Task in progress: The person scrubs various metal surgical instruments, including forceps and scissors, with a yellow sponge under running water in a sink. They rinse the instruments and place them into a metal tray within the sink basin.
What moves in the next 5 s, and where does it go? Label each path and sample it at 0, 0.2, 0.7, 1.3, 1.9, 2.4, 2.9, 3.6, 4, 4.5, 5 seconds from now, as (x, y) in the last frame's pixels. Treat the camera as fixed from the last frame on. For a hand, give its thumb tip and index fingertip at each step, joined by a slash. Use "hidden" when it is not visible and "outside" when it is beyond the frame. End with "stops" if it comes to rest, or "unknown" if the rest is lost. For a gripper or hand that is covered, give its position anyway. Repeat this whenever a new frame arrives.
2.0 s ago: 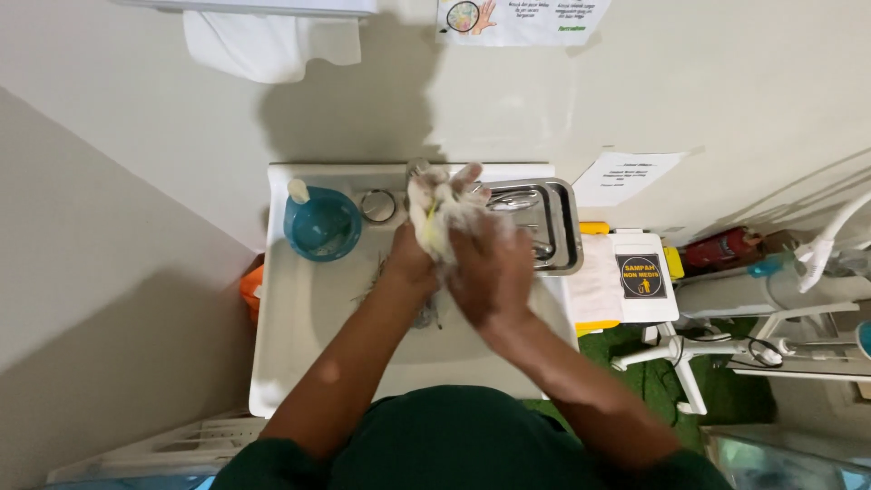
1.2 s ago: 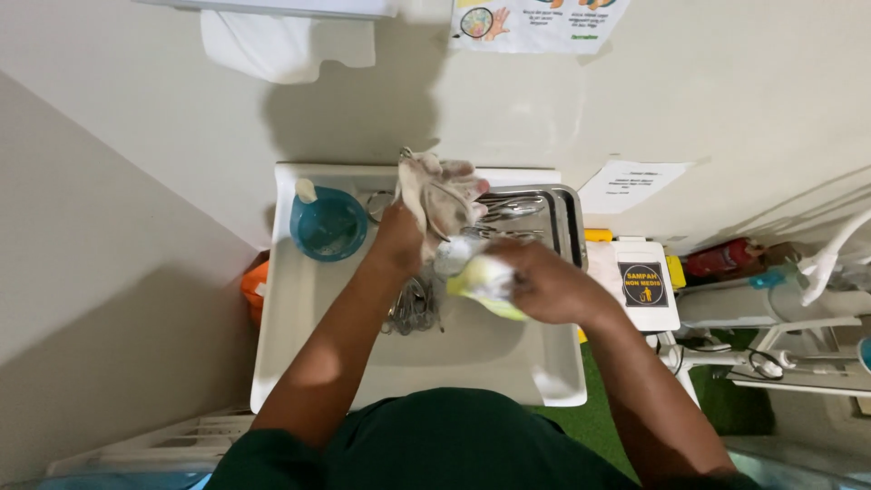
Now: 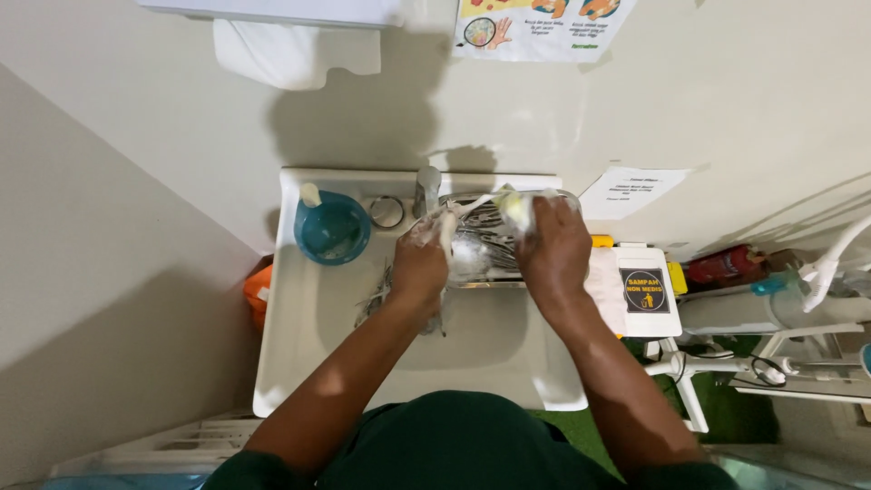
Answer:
yellow and green sponge: (517, 212) (483, 227) (532, 228) (542, 229) (537, 213) (511, 222) (533, 239) (534, 235) (517, 214) (528, 202) (545, 216)
steel pliers with curved handles: (456, 216) (450, 224) (454, 214) (464, 209) (456, 204) (455, 217) (442, 241) (468, 222) (462, 249) (465, 210) (462, 201)
left hand: (439, 237)/(442, 225) (448, 245)/(454, 227) (440, 229)/(435, 215) (457, 239)/(449, 213) (450, 251)/(451, 219) (450, 240)/(449, 205) (441, 240)/(443, 230) (460, 246)/(469, 224) (470, 242)/(475, 231) (456, 238)/(462, 209) (454, 240)/(452, 204)
right hand: (529, 233)/(531, 202) (501, 246)/(501, 216) (539, 239)/(547, 206) (553, 220)/(557, 200) (537, 220)/(537, 191) (528, 218)/(530, 194) (579, 197)/(542, 191) (562, 201)/(531, 198) (508, 256)/(519, 203) (507, 240)/(515, 218) (518, 244)/(533, 230)

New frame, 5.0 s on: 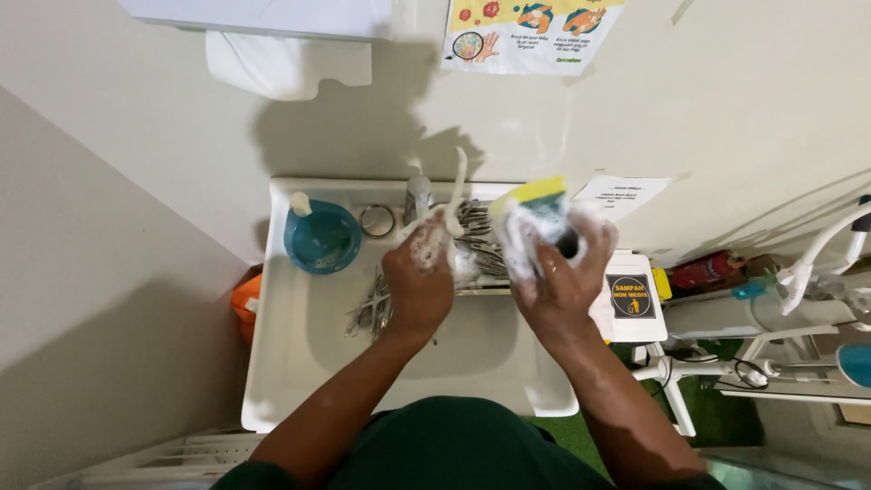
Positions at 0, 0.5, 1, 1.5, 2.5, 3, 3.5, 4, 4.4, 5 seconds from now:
yellow and green sponge: (535, 220) (527, 222) (496, 242) (544, 218) (520, 228) (554, 224) (506, 227) (548, 229) (522, 239) (546, 275)
steel pliers with curved handles: (453, 207) (469, 209) (466, 201) (473, 210) (475, 205) (459, 205) (468, 210) (479, 222) (485, 244) (497, 255)
left hand: (446, 246)/(444, 210) (460, 243)/(462, 214) (460, 240)/(460, 214) (463, 250)/(465, 219) (462, 248)/(460, 215) (449, 250)/(444, 215) (459, 246)/(455, 217) (456, 251)/(461, 229) (473, 262)/(480, 243) (471, 275)/(489, 259)
right hand: (510, 249)/(524, 235) (508, 246)/(519, 234) (502, 266)/(505, 229) (523, 254)/(528, 223) (503, 245)/(509, 239) (528, 233)/(532, 235) (502, 250)/(505, 231) (538, 242)/(541, 208) (520, 253)/(513, 231) (567, 289)/(541, 264)

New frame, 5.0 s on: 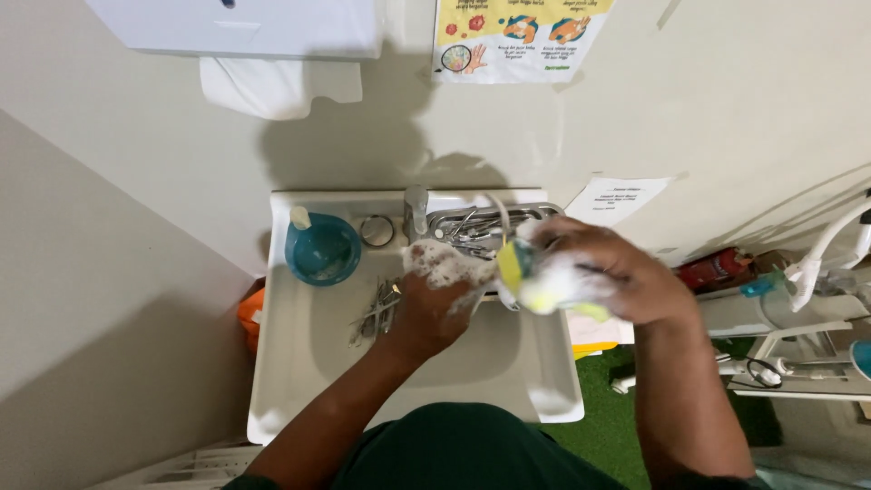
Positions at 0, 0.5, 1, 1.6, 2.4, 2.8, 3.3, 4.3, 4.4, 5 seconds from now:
yellow and green sponge: (542, 279) (505, 236) (495, 219) (499, 240) (483, 209) (469, 261) (486, 266) (557, 313) (570, 322) (559, 331)
steel pliers with curved handles: (495, 261) (498, 278) (498, 275) (472, 260) (450, 257) (429, 255) (368, 283) (422, 299) stops
left hand: (471, 281)/(487, 265) (469, 299)/(490, 284) (472, 300)/(495, 282) (458, 270)/(480, 257) (446, 248)/(458, 229) (426, 234)/(441, 231) (359, 260)/(380, 258) (418, 295)/(426, 298) (420, 292)/(426, 298) (426, 293)/(424, 304)
right hand: (562, 292)/(536, 268) (510, 253)/(497, 228) (503, 238)/(486, 215) (511, 245)/(495, 219) (501, 250)/(492, 198) (477, 282)/(454, 251) (499, 241)/(481, 239) (557, 296)/(542, 278) (567, 306)/(551, 289) (553, 313)/(541, 299)

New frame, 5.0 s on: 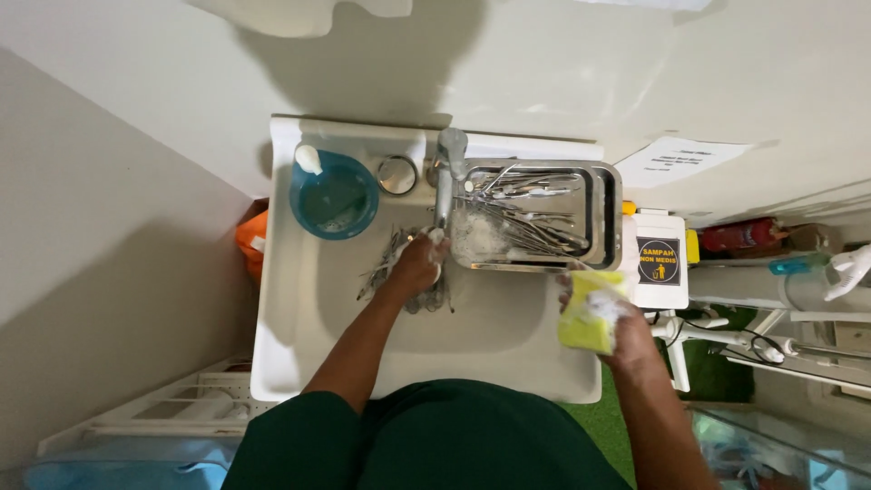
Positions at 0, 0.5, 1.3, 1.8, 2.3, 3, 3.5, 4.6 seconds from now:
yellow and green sponge: (593, 312) (481, 252) (420, 234) (437, 231) (483, 233) (535, 252) (537, 258) (543, 261)
steel pliers with curved handles: (433, 248) (424, 241) (387, 244) (400, 241) (430, 237) (435, 238) hidden hidden
left hand: (443, 244)/(439, 255) (435, 253)/(434, 254) (416, 250)/(402, 241) (405, 239)/(407, 234) (430, 221)/(435, 243) (433, 218)/(446, 231) (430, 210)/(437, 215) (416, 209)/(431, 223)
right hand: (592, 292)/(577, 273) (484, 254)/(477, 240) (432, 233)/(429, 222) (440, 232)/(457, 224) (495, 231)/(500, 223) (551, 249)/(558, 246) (555, 254)/(556, 247) (561, 259)/(563, 253)

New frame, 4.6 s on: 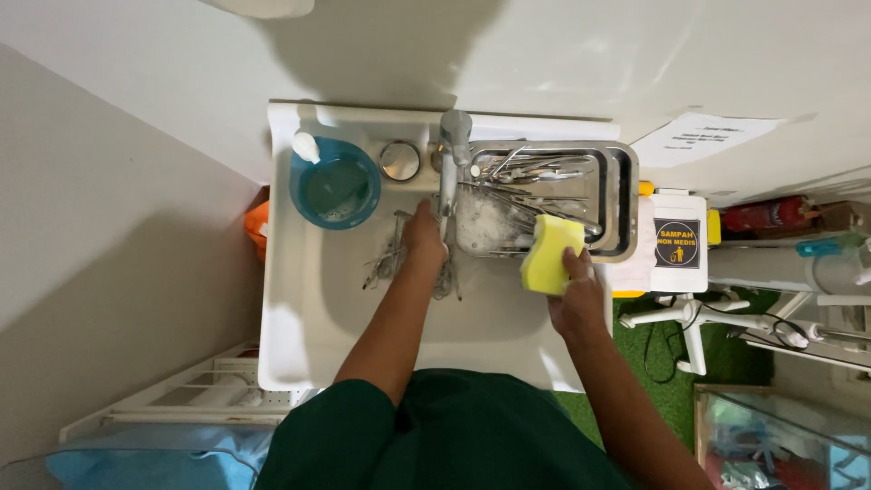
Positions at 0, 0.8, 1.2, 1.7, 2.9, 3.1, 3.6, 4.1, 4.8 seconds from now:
yellow and green sponge: (553, 255) (552, 251) (553, 252) (563, 263) (587, 277) (586, 276) (611, 273) stops
steel pliers with curved handles: hidden (424, 232) (422, 249) (425, 248) (406, 249) (402, 249) (392, 256) stops
left hand: (422, 200)/(437, 214) (451, 227)/(449, 231) (419, 251)/(439, 249) (416, 237)/(436, 239) (405, 265)/(392, 258) (401, 266)/(398, 244) (505, 210)/(510, 200) (508, 195)/(512, 184) (526, 187)/(526, 183)
right hand: (572, 253)/(575, 245) (571, 250)/(571, 241) (575, 252)/(572, 241) (584, 263)/(577, 249) (610, 281)/(607, 272) (610, 279)/(599, 265) (636, 277)/(631, 267) stops

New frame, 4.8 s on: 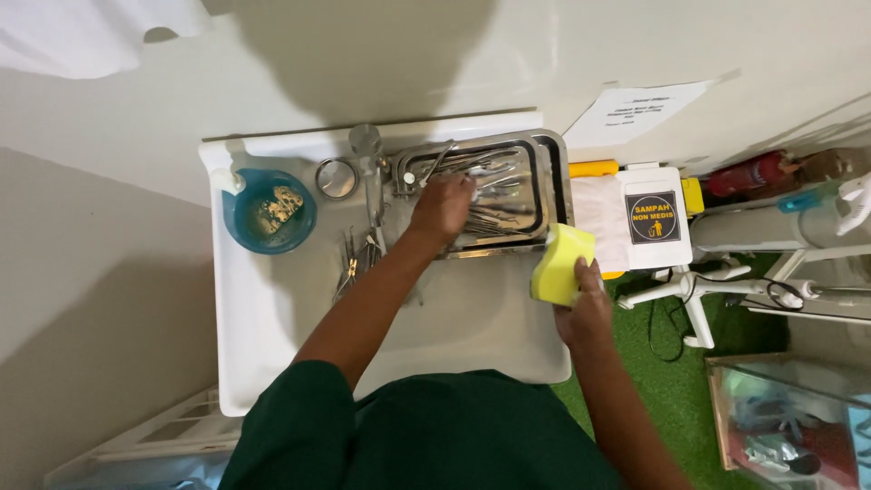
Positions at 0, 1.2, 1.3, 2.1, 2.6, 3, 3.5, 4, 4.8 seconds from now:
yellow and green sponge: (562, 264) (539, 276) (540, 275) (427, 232) (452, 174) (472, 176) (435, 223) (435, 194) (393, 222)
steel dental forceps: (476, 181) (376, 242) (376, 243) (405, 268) (414, 235) (409, 221) (392, 228) (388, 232) (402, 186)
left hand: (464, 190)/(466, 186) (394, 265)/(394, 242) (394, 269)/(393, 251) (413, 287)/(414, 288) (408, 270)/(404, 253) (407, 254)/(396, 226) (409, 238)/(404, 227) (397, 241)/(392, 222) (405, 231)/(413, 224)
right hand: (584, 264)/(581, 254) (558, 275)/(555, 262) (559, 277)/(560, 267) (432, 247)/(445, 209) (446, 183)/(476, 136) (464, 167)/(503, 120) (429, 215)/(479, 158) (424, 197)/(456, 155) (407, 246)/(409, 210)

